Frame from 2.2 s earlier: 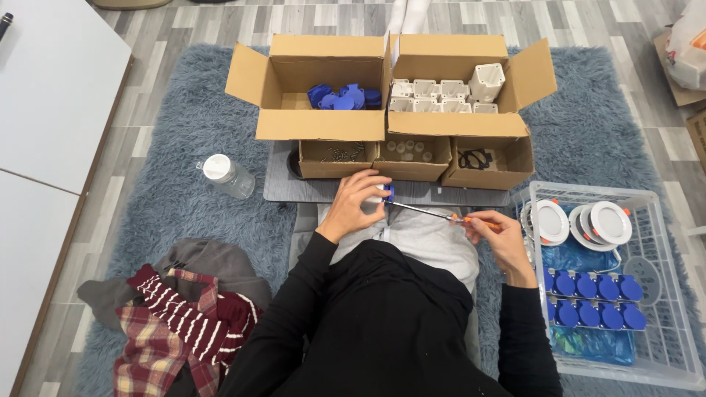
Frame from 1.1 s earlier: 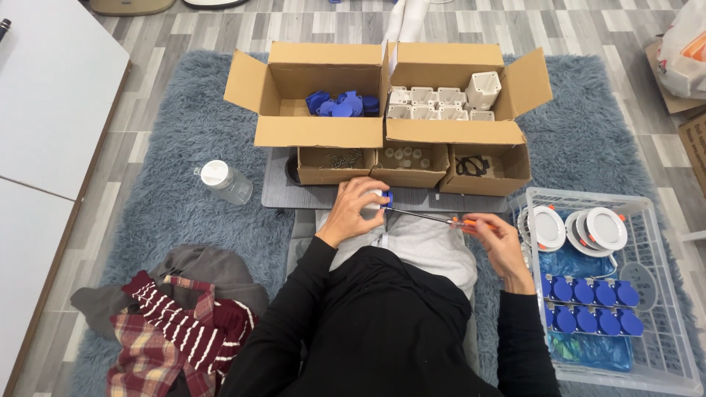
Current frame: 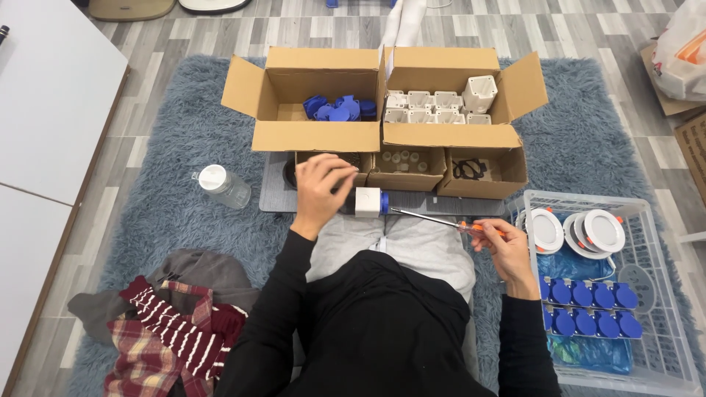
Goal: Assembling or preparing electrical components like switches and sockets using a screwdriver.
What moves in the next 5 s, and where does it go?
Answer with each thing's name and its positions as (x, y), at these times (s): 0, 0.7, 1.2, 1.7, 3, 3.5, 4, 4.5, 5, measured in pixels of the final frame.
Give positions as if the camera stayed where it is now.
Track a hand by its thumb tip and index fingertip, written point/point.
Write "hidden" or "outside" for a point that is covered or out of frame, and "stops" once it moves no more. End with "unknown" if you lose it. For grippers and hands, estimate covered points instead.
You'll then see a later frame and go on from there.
left hand: (354, 171)/(355, 171) (383, 212)/(382, 183) (383, 221)/(385, 199) (390, 222)/(386, 209) (385, 217)/(388, 211) stops
right hand: (486, 223)/(477, 219) (485, 223)/(479, 212) (491, 220)/(480, 214) (486, 221)/(477, 216) (484, 219)/(470, 221) (475, 225)/(466, 218) (463, 232)/(463, 220) (462, 233)/(462, 222) (476, 229)/(470, 224)

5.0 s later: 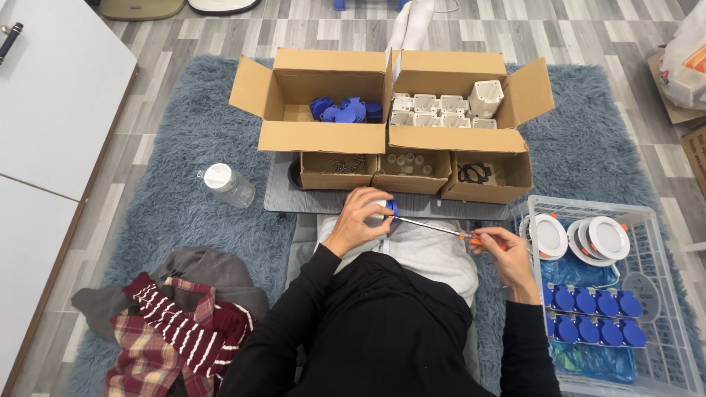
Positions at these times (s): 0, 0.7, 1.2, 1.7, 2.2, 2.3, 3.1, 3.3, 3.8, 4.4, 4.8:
orange-handled screwdriver: (451, 232) (453, 234) (425, 244) (395, 251) stops
left hand: (390, 217)/(392, 213) (377, 195)/(380, 193) (346, 163)/(348, 164) (389, 246)/(384, 226) outside/(425, 383) outside/(420, 384) outside outside (400, 308)/(407, 308) (398, 222)/(410, 196) (378, 225)/(397, 211)
right hand: (481, 233)/(475, 228) (484, 234)/(476, 230) (452, 242)/(446, 237) (418, 253)/(414, 249) (418, 260)/(415, 254) (419, 260)/(415, 254) (418, 260)/(415, 254) (418, 261)/(414, 255) (418, 260)/(415, 252) (417, 259)/(416, 253) (413, 263)/(410, 255)

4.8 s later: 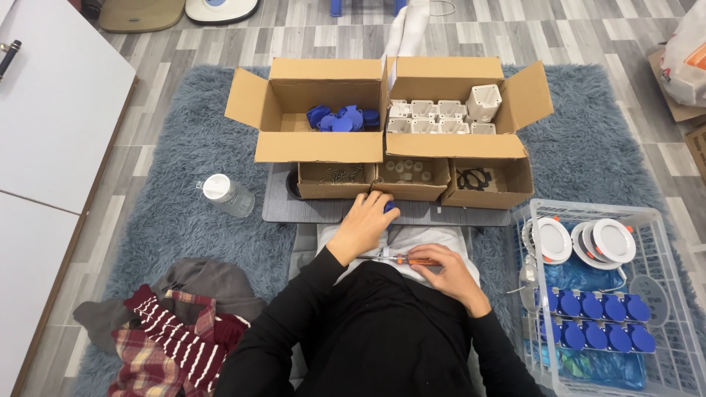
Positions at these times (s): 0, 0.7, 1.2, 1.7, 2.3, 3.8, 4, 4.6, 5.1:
orange-handled screwdriver: (395, 259) (393, 258) (393, 262) (393, 262) (393, 262) (411, 246) stops
blue flip-lid socket: (390, 207) (381, 207) (400, 243) (394, 233) (373, 220) (348, 212) (344, 216) stops
black rubber gasket: hidden hidden hidden (428, 224) (494, 183) hidden hidden hidden hidden
left hand: (376, 229)/(394, 215) (380, 226)/(391, 202) (403, 259)/(408, 235) (402, 249)/(398, 227) (372, 219)/(372, 206) (354, 202)/(361, 204) (363, 209)/(361, 210) (367, 213)/(362, 219) (364, 211)/(360, 217)
right hand: (412, 266)/(408, 259) (409, 266)/(403, 256) (418, 232)/(410, 225) (441, 218)/(433, 219) (497, 179)/(495, 170) (432, 263)/(430, 252) stops

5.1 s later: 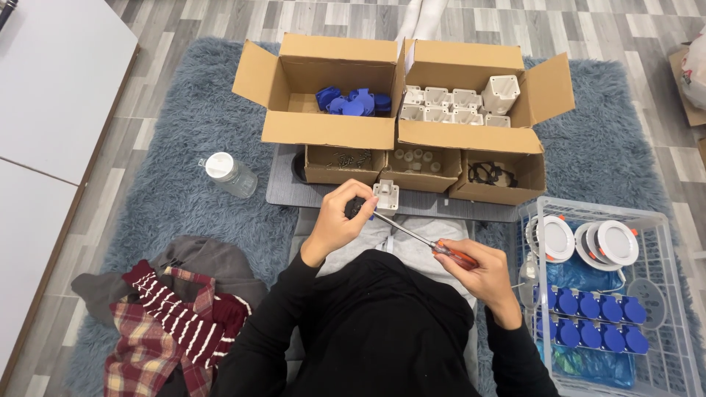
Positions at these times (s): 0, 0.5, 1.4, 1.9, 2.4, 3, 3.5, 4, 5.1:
orange-handled screwdriver: (427, 241) (416, 241) (410, 244) (408, 243) (402, 251) (401, 248) (404, 250) (403, 257) (401, 255)
right hand: (439, 257)/(440, 246) (427, 257)/(427, 243) (423, 260)/(419, 247) (418, 257)/(417, 241) (422, 257)/(409, 265) (419, 261)/(410, 252) (418, 264)/(411, 253) (421, 263)/(407, 269) (411, 271)/(410, 255)

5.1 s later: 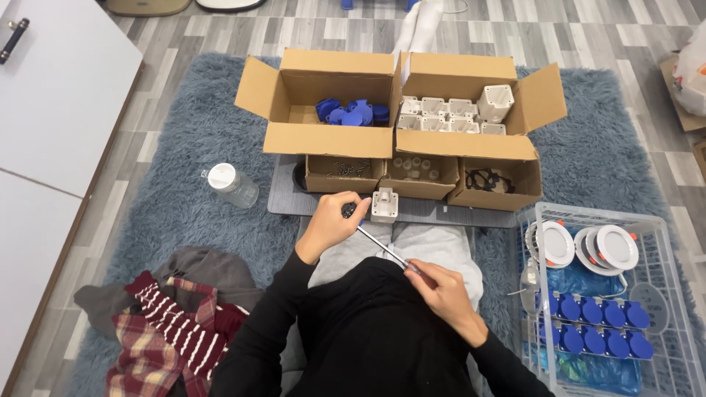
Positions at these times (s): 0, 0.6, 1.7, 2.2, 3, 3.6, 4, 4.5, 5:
orange-handled screwdriver: (399, 260) (398, 262) (397, 255) (393, 247) (398, 254) stops
blue flip-lid socket: (350, 210) (349, 209) (348, 205) (335, 193) (363, 207) (366, 217) (382, 230) (388, 232) (380, 236)
left hand: (366, 203)/(361, 213) (369, 199)/(362, 215) (366, 194)/(361, 208) (356, 206)/(344, 181) (369, 205)/(375, 197) (362, 204)/(378, 202) (371, 210)/(396, 213) (370, 209)/(398, 231) (368, 202)/(391, 223)
right hand: (410, 276)/(409, 261) (416, 264)/(400, 276) (412, 260)/(401, 273) (409, 263)/(406, 247) (371, 364)/(362, 361) (372, 302)/(370, 300) (373, 243)/(380, 210) (412, 223)/(396, 219) (369, 261)/(383, 220)

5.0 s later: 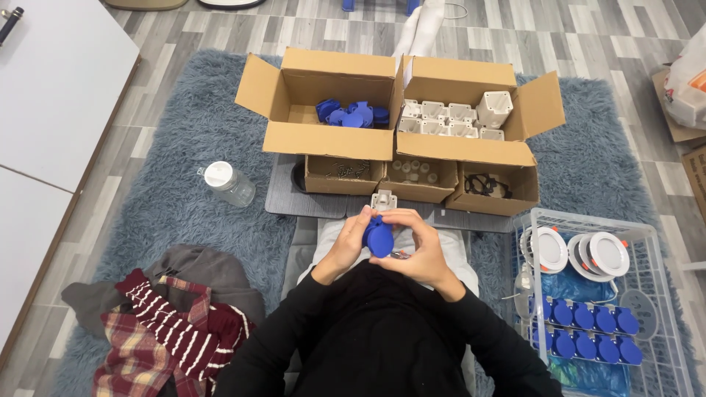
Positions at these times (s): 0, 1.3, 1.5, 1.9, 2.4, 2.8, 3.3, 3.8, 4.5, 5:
blue flip-lid socket: (378, 237) (384, 223) (384, 221) (391, 223) (390, 222) (391, 222) (385, 223) (389, 230) (388, 239) (382, 204)
left hand: (366, 203)/(390, 224) (390, 233)/(385, 207) (400, 240)/(386, 205) (401, 244)/(395, 207) (396, 233)/(391, 204) (395, 240)/(392, 205) (390, 233)/(382, 209) (383, 219)/(395, 211) (371, 212)/(390, 221) (394, 219)/(383, 190)
right hand: (367, 262)/(381, 221) (382, 244)/(397, 214) (402, 229)/(399, 202) (398, 232)/(401, 207) (394, 240)/(398, 206) (397, 231)/(396, 207) (389, 242)/(393, 211) (376, 241)/(389, 209) (380, 258)/(391, 223) (381, 238)/(399, 205)

